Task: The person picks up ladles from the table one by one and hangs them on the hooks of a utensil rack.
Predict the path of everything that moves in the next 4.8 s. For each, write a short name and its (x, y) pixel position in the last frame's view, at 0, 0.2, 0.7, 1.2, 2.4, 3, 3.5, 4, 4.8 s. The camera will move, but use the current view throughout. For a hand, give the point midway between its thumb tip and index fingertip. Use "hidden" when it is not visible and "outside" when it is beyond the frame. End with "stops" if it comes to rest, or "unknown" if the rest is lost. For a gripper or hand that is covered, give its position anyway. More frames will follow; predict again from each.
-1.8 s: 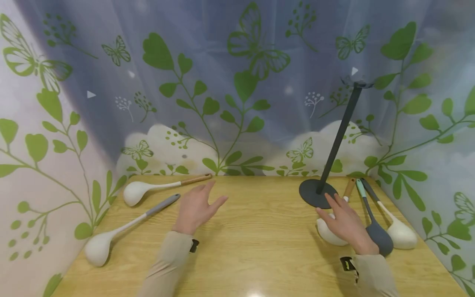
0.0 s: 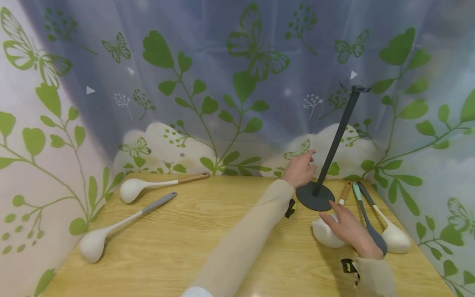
black utensil rack: (335, 144) (335, 144) (337, 140) (337, 142) (304, 142) (285, 146) (273, 149) (266, 152) (257, 154)
left hand: (313, 156) (321, 153) (329, 149) (329, 153) (302, 157) (283, 163) (273, 167) (266, 171) (260, 170)

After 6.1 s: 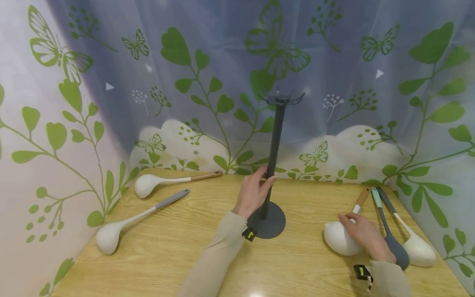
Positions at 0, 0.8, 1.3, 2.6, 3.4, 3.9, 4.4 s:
white ladle with wooden handle: (355, 210) (350, 183) (340, 177) (316, 160) (317, 157) (315, 152) (311, 144)
left hand: (274, 174) (273, 171) (273, 173) (255, 124) (279, 96) (285, 100) (282, 100)
right hand: (336, 211) (341, 194) (323, 190) (308, 162) (309, 159) (307, 156) (305, 149)

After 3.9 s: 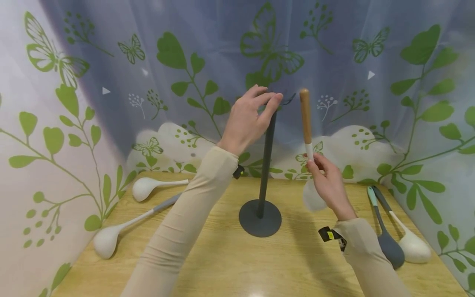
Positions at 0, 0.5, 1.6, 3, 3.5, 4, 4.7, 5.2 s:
white ladle with wooden handle: (310, 152) (305, 145) (299, 144) (291, 147) (286, 147) (282, 145) stops
right hand: (302, 156) (300, 149) (295, 149) (286, 154) (281, 155) (276, 155) (277, 153) (282, 156)

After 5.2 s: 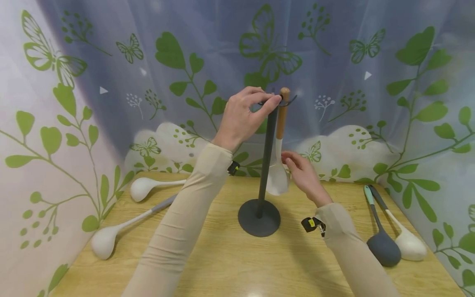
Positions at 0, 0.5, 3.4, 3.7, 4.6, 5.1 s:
dark ladle with mint handle: (376, 219) (376, 219) (371, 216) (364, 208) (354, 192) (339, 181)
right hand: (280, 156) (288, 163) (366, 218) (362, 216) (351, 203) (338, 192)

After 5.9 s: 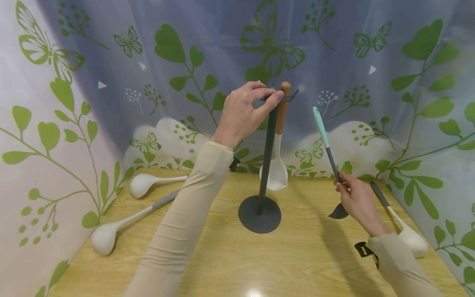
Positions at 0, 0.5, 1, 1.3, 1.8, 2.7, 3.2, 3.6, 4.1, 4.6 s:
dark ladle with mint handle: (332, 163) (329, 155) (328, 149) (324, 147) (319, 146) (317, 148) (316, 149) (315, 148) (314, 148) (311, 151)
right hand: (332, 174) (329, 168) (328, 164) (324, 164) (319, 164) (318, 165) (316, 166) (317, 165) (317, 164) (314, 167)

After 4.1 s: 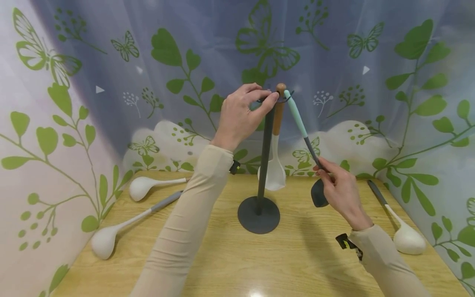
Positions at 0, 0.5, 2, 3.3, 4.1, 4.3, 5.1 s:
dark ladle with mint handle: (310, 148) (307, 151) (293, 150) (289, 150) stops
right hand: (313, 163) (310, 166) (291, 167) (291, 168) (308, 179) (315, 182) (340, 191)

